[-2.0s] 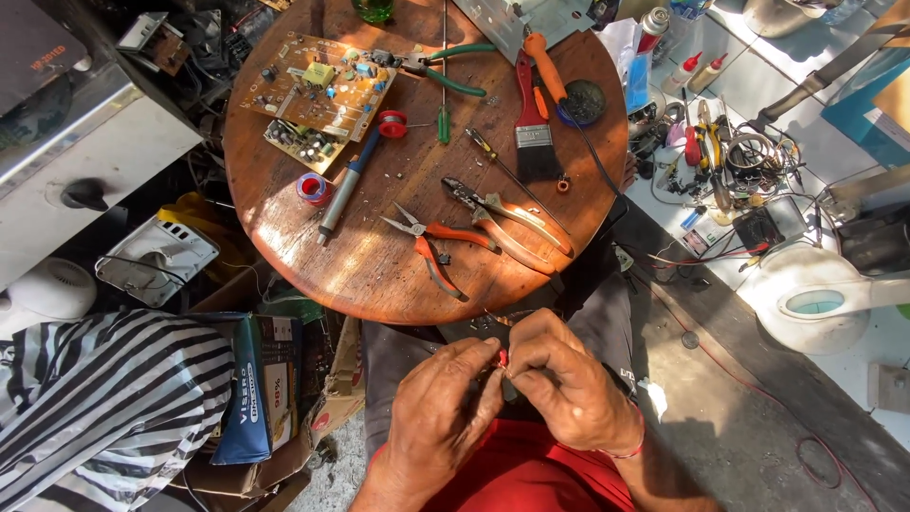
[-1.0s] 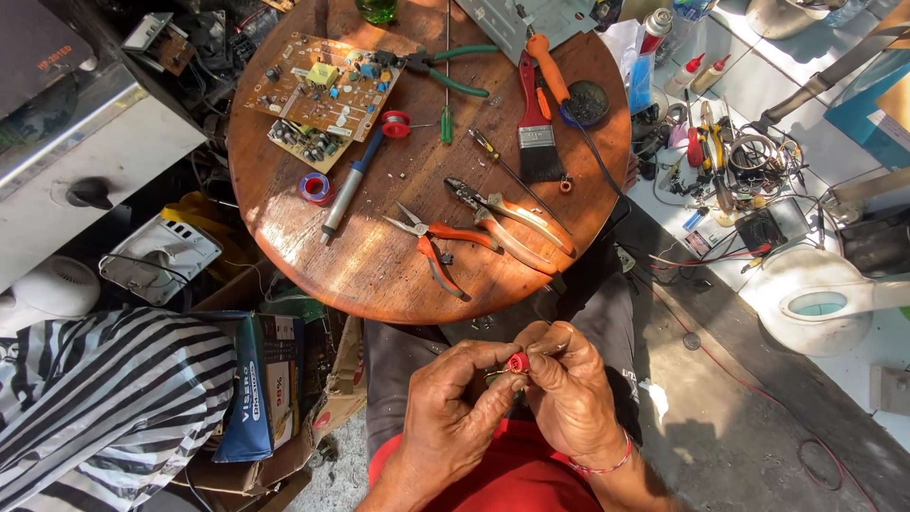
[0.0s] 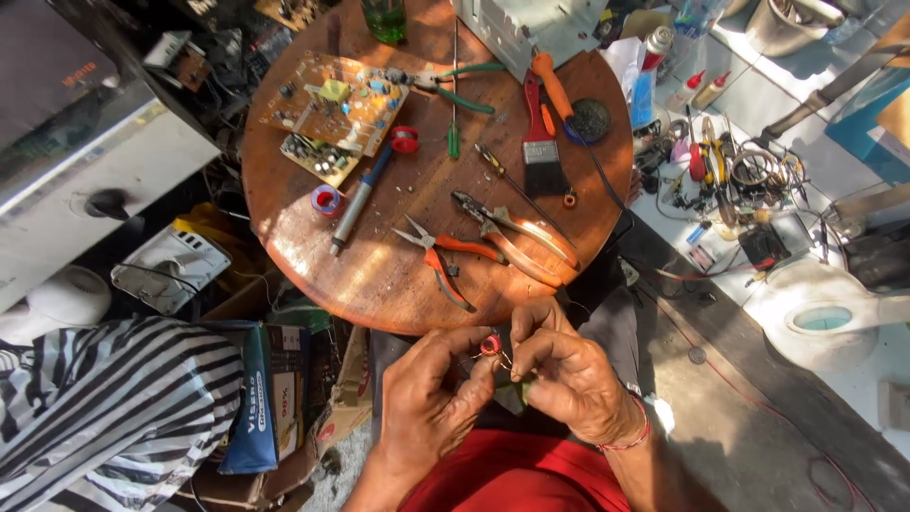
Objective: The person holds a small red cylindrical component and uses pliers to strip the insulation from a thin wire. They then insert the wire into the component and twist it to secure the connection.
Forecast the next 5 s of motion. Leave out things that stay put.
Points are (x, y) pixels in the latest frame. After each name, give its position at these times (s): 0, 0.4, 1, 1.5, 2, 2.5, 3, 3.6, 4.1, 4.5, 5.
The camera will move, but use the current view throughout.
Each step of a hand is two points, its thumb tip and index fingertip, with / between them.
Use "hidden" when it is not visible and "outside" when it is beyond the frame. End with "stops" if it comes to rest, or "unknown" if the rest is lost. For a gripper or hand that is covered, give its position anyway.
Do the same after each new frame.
small red ring-shaped component: (491, 344) (501, 302) (480, 263) (508, 278) (511, 271) (507, 279) (502, 288) (496, 276) (498, 276) (476, 257) (479, 271)
thin copper wire: (506, 363) (510, 327) (515, 287) (547, 268) (539, 268) (533, 286) (525, 307) (522, 310) (519, 313) (515, 286) (512, 288)
left hand: (495, 364)/(484, 337) (505, 317)/(494, 291) (486, 276)/(478, 250) (514, 295)/(507, 269) (514, 292)/(509, 263) (496, 296)/(492, 261) (507, 307)/(499, 277) (517, 306)/(487, 268) (495, 291)/(489, 261) (482, 269)/(481, 253) (481, 287)/(479, 264)
right hand: (526, 382)/(517, 380) (514, 338)/(523, 333) (534, 322)/(543, 310) (532, 280)/(549, 286) (535, 276)/(531, 271) (520, 289)/(518, 273) (547, 335)/(534, 323) (511, 316)/(518, 318) (531, 339)/(523, 331) (534, 298)/(536, 293) (526, 297)/(524, 293)

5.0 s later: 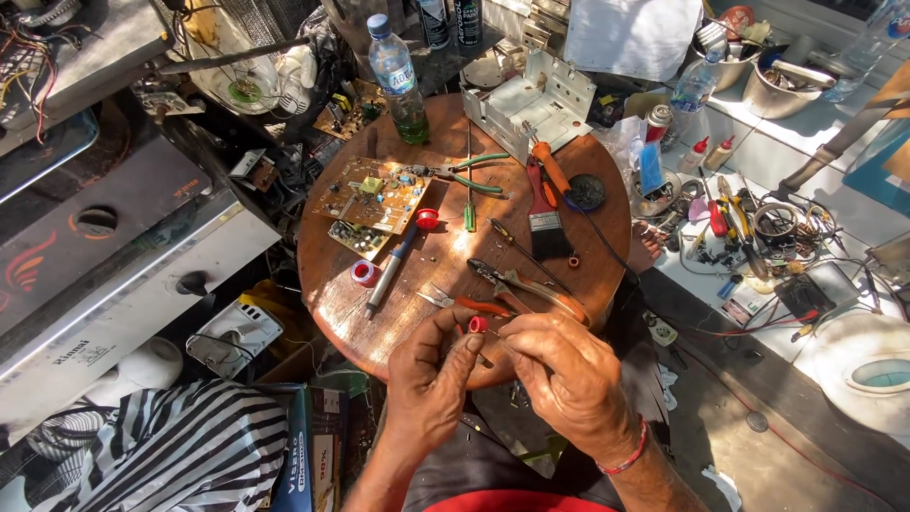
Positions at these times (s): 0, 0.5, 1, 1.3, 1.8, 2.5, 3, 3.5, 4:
small red ring-shaped component: (478, 324) (495, 339) (503, 341) (465, 293) hidden hidden (479, 304) (469, 299) (459, 293)
thin copper wire: (498, 336) (541, 346) (540, 342) (493, 318) hidden hidden (477, 336) (484, 327) (491, 318)
left hand: (479, 338)/(478, 319) (496, 353)/(494, 332) (502, 359)/(494, 334) (465, 307)/(456, 288) (457, 303)/(470, 279) (471, 314)/(471, 293) (481, 316)/(476, 298) (476, 324)/(470, 299) (463, 310)/(458, 290)
right hand: (510, 343)/(508, 339) (512, 343)/(524, 346) (516, 345)/(514, 335) (499, 354)/(508, 315) (486, 300)/(487, 298) (481, 330)/(483, 305) (500, 338)/(492, 339) (483, 338)/(490, 313) (511, 353)/(507, 340)

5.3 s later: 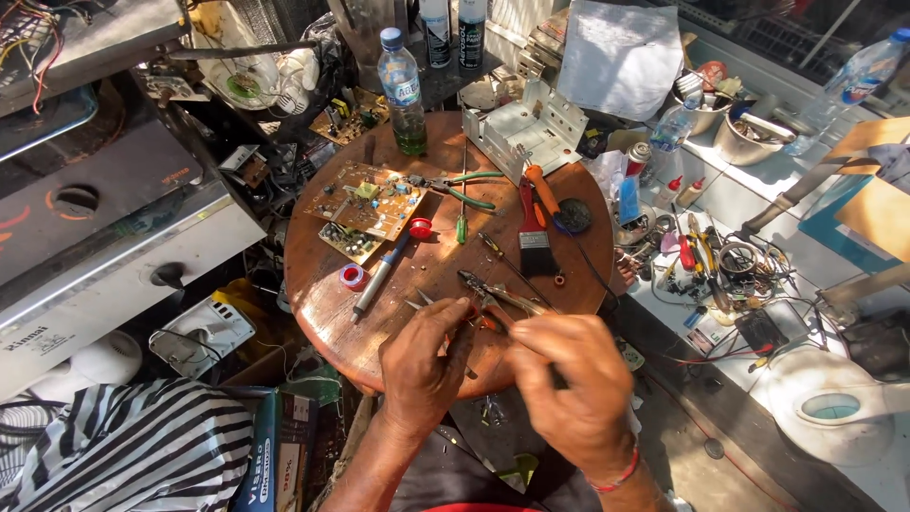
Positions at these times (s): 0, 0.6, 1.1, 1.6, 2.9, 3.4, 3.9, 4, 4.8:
small red ring-shaped component: (472, 311) (478, 316) (464, 305) hidden (467, 321) (484, 341) (477, 319) (476, 319) (469, 311)
thin copper wire: (498, 330) (473, 355) (475, 347) hidden (489, 329) (539, 468) (494, 331) (493, 330) (484, 326)
left hand: (470, 322)/(463, 303) (479, 334)/(467, 309) (463, 320)/(457, 301) (473, 338)/(469, 318) (472, 337)/(469, 315) (481, 357)/(480, 338) (475, 332)/(471, 312) (478, 335)/(474, 314) (471, 331)/(467, 309)
right hand: (519, 345)/(519, 330) (484, 373)/(483, 365) (483, 387)/(468, 372) (473, 374)/(468, 349) (495, 337)/(489, 331) (491, 351)/(510, 329) (496, 331)/(496, 319) (481, 327)/(486, 320) (492, 350)/(485, 346)

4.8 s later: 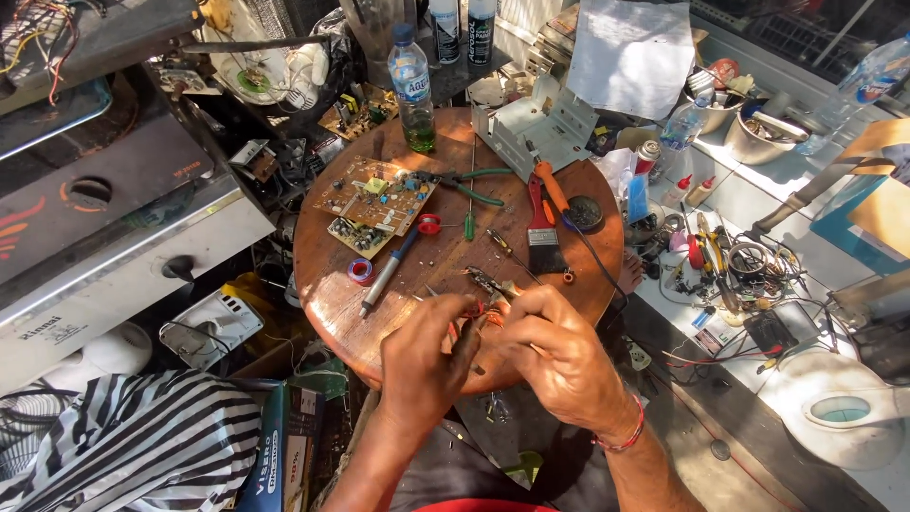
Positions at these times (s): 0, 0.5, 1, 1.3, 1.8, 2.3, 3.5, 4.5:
small red ring-shaped component: (479, 307) (492, 319) (483, 317) (485, 309) (476, 310) (488, 318) (481, 328) (504, 359)
thin copper wire: (495, 321) (498, 338) (500, 354) (507, 345) (486, 367) (482, 383) (568, 374) (552, 455)
left hand: (481, 327)/(478, 305) (488, 332)/(482, 312) (488, 328)/(484, 311) (489, 325)/(480, 304) (477, 324)/(468, 305) (486, 336)/(480, 320) (485, 337)/(480, 328) (507, 372)/(506, 356)
right hand: (502, 346)/(495, 342) (494, 346)/(492, 348) (509, 376)/(491, 371) (521, 353)/(500, 348) (503, 392)/(479, 383) (496, 399)/(483, 387) (582, 405)/(611, 379) (513, 368)/(514, 356)

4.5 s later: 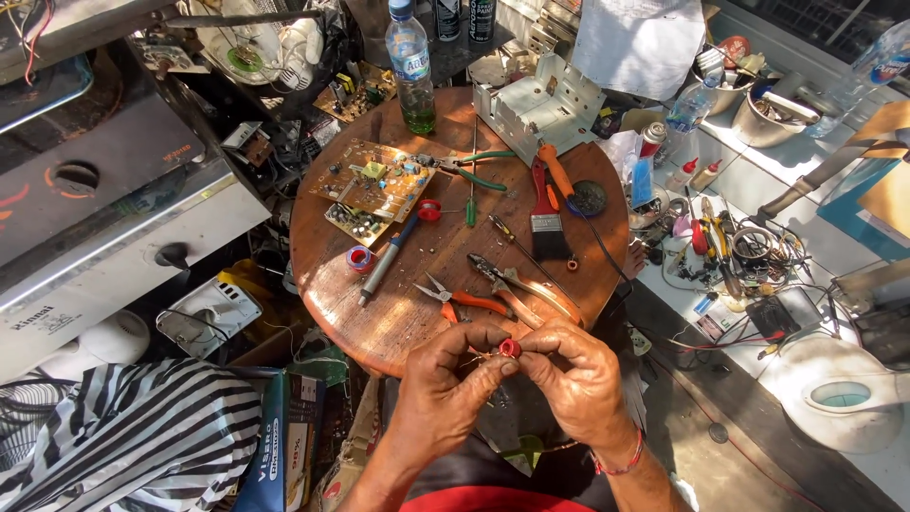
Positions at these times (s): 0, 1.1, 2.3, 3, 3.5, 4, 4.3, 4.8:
small red ring-shaped component: (509, 348) (502, 344) (480, 316) (468, 307) (453, 305) (477, 334) (465, 330) (474, 333)
thin copper wire: (557, 447) (564, 458) (488, 368) (490, 387) (507, 342) (564, 441) (575, 435) (557, 455)
left hand: (513, 362)/(511, 346) (506, 357)/(503, 345) (479, 327)/(470, 316) (479, 326)/(465, 308) (464, 319)/(454, 300) (476, 337)/(482, 331) (466, 335)/(469, 325) (477, 344)/(479, 325)
right hand: (518, 357)/(518, 345) (514, 362)/(519, 347) (523, 376)/(511, 372) (524, 430)/(509, 419) (560, 369)/(540, 381) (596, 280)/(584, 280) (654, 255)/(660, 236) (504, 348)/(502, 336)

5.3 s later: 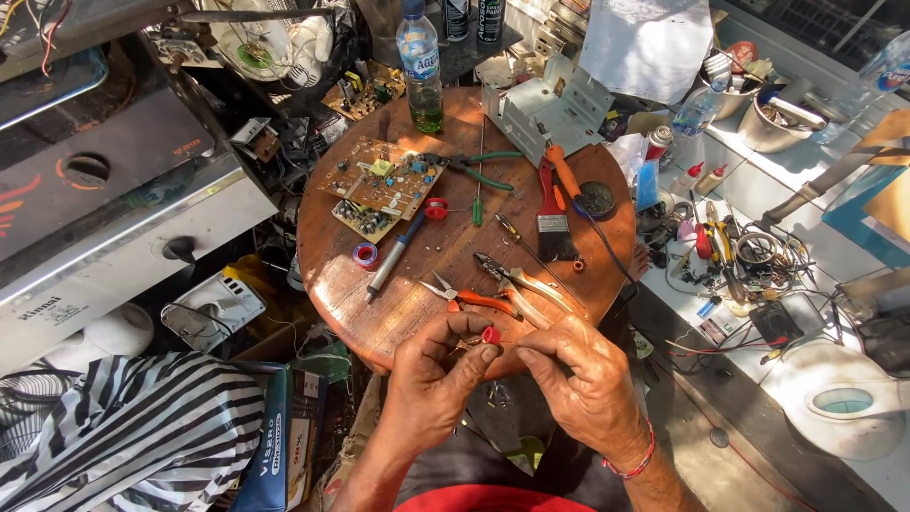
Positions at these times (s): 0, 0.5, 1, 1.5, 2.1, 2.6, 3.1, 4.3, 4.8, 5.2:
small red ring-shaped component: (491, 336) (508, 346) (495, 342) (508, 344) (515, 360) (501, 347) (493, 337) (486, 306) (495, 322) hidden
thin copper wire: (509, 344) (484, 355) (468, 352) (480, 355) (487, 359) (516, 357) (511, 342) (491, 342) (558, 262) (539, 254)
left hand: (494, 352)/(492, 330) (511, 361)/(504, 338) (497, 356)/(492, 338) (512, 361)/(504, 344) (510, 363)/(521, 355) (488, 347)/(495, 343) (483, 340)/(495, 313) (474, 317)/(485, 302) (492, 344)/(492, 309) (486, 334)/(487, 309)
right hand: (521, 352)/(519, 346) (518, 356)/(517, 358) (519, 369)/(498, 345) (520, 358)/(520, 339) (521, 366)/(527, 355) (521, 362)/(519, 355) (513, 348)/(521, 339) (512, 368)/(502, 358) (513, 344)/(500, 324) (499, 336)/(499, 326)

